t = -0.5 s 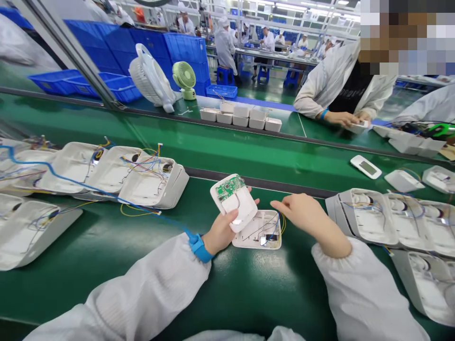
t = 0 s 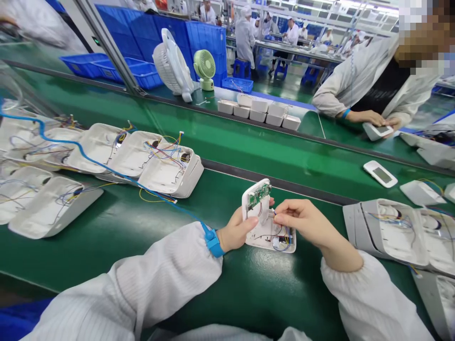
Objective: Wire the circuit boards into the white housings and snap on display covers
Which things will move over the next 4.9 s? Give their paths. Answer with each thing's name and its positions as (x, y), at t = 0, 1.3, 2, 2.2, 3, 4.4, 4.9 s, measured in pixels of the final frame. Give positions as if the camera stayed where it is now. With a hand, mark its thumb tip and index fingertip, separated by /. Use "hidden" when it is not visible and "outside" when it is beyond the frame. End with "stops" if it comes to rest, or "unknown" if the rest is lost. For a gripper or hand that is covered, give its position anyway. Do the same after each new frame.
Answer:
white display cover with circuit board: (256, 207) (259, 208) (262, 208) (262, 208) (264, 208) (267, 203) (268, 201)
left hand: (259, 219)/(269, 200) (264, 222)/(273, 211) (266, 221)/(274, 211) (266, 221)/(275, 213) (269, 219)/(278, 220) (241, 197)/(259, 194) (269, 225)/(260, 182)
right hand: (274, 219)/(276, 220) (270, 208)/(270, 215) (272, 208)/(271, 210) (273, 208)/(271, 209) (275, 208)/(273, 214) (279, 207)/(279, 207) (276, 206)/(271, 199)

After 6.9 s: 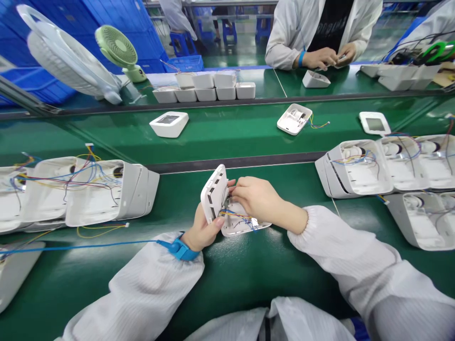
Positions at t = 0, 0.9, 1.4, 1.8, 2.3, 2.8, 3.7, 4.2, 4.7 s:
white display cover with circuit board: (215, 193) (215, 195) (214, 196) (213, 195) (215, 196) (218, 199) (246, 211) (233, 207) (232, 209)
white housing with wires: (244, 217) (244, 217) (244, 217) (244, 217) (244, 217) (244, 217) (249, 216) (235, 202) (232, 204)
left hand: (222, 218)/(230, 188) (225, 218)/(230, 186) (225, 219)/(228, 185) (226, 222)/(230, 185) (228, 223)/(230, 186) (235, 226)/(228, 182) (250, 248)/(248, 191) (229, 203)/(230, 185) (226, 201)/(234, 190)
right hand: (233, 196)/(230, 198) (232, 197)/(234, 200) (229, 198)/(234, 200) (246, 219)/(250, 225) (246, 221)/(244, 225) (241, 202)/(243, 205) (236, 183)/(233, 179) (235, 177)/(235, 179) (235, 179)/(237, 184)

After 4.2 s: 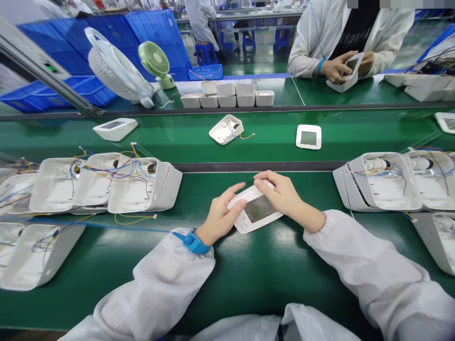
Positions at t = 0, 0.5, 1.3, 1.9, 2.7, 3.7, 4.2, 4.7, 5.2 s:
white display cover with circuit board: (257, 208) (259, 209) (255, 200) (248, 201) (197, 129) stops
white housing with wires: (256, 205) (254, 206) (250, 199) (246, 192) (290, 120) stops
white display cover with circuit board: (309, 137) (309, 137) (309, 137) (309, 137) (309, 137) (262, 145) (267, 143) (272, 140) (270, 141)
white housing with wires: (226, 130) (226, 130) (226, 130) (226, 130) (226, 130) (153, 129) (196, 151) (258, 181) (257, 182)
left hand: (249, 205)/(249, 188) (246, 203)/(253, 192) (240, 195)/(244, 186) (242, 201)/(226, 174) (249, 198)/(250, 187) (200, 123)/(193, 121) unknown
right hand: (256, 181)/(254, 182) (255, 183)/(256, 187) (257, 184)/(256, 177) (251, 201)/(249, 184) (291, 156)/(297, 142) (280, 145)/(273, 152) (282, 143)/(275, 149) (288, 142)/(280, 147) (287, 142)/(279, 146)

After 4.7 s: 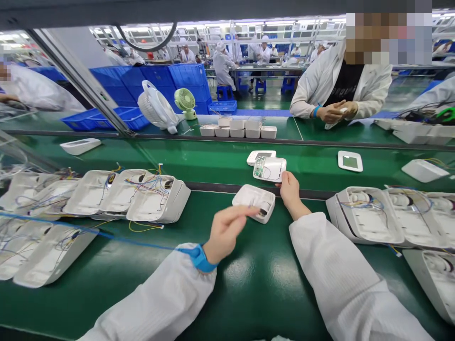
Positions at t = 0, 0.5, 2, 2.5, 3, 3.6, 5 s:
white display cover with circuit board: (269, 169) (268, 169) (310, 129) (251, 190) (246, 206) (250, 190) (226, 217)
white housing with wires: (254, 203) (254, 204) hidden (327, 130) stops
white housing with wires: (53, 252) (53, 252) hidden hidden hidden (179, 261) (258, 232)
left hand: (244, 215)/(255, 210) (230, 216)/(227, 201) unknown
right hand: (284, 171)/(278, 174) (283, 171)/(277, 173) (336, 134)/(312, 143) (266, 181)/(262, 190) (259, 189)/(262, 200) (266, 178)/(265, 188) (251, 230)/(254, 233)

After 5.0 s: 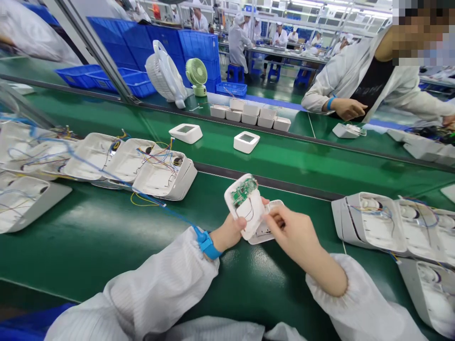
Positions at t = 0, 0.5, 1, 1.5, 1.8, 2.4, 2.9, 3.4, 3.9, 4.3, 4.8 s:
white housing with wires: (269, 223) (267, 223) (256, 226) stops
left hand: (248, 220)/(266, 200) (251, 209)/(264, 200) (248, 207)/(260, 194) (249, 210)/(258, 197) (247, 212)/(257, 197) (246, 218)/(259, 197) (251, 214)/(258, 200) (253, 217)/(258, 205) (253, 217)/(257, 211) (254, 216)/(258, 212) (255, 219)/(261, 208)
right hand: (262, 220)/(263, 223) (273, 220)/(280, 221) (271, 239)/(261, 234) (262, 196)/(257, 194) (262, 198)/(263, 198) (262, 198)/(264, 200) (260, 202)/(261, 205) stops

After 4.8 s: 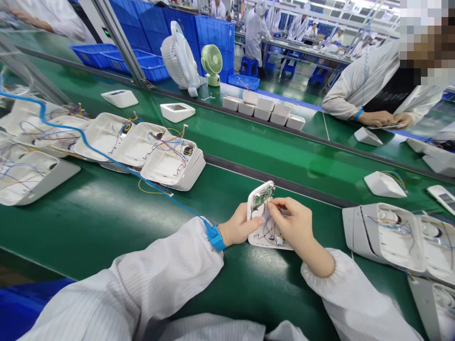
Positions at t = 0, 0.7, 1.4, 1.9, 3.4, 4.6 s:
left hand: (265, 219)/(271, 207) (267, 218)/(274, 216) (267, 219)/(272, 218) (240, 193)/(260, 190) (262, 230)/(268, 186) (268, 231)/(275, 191)

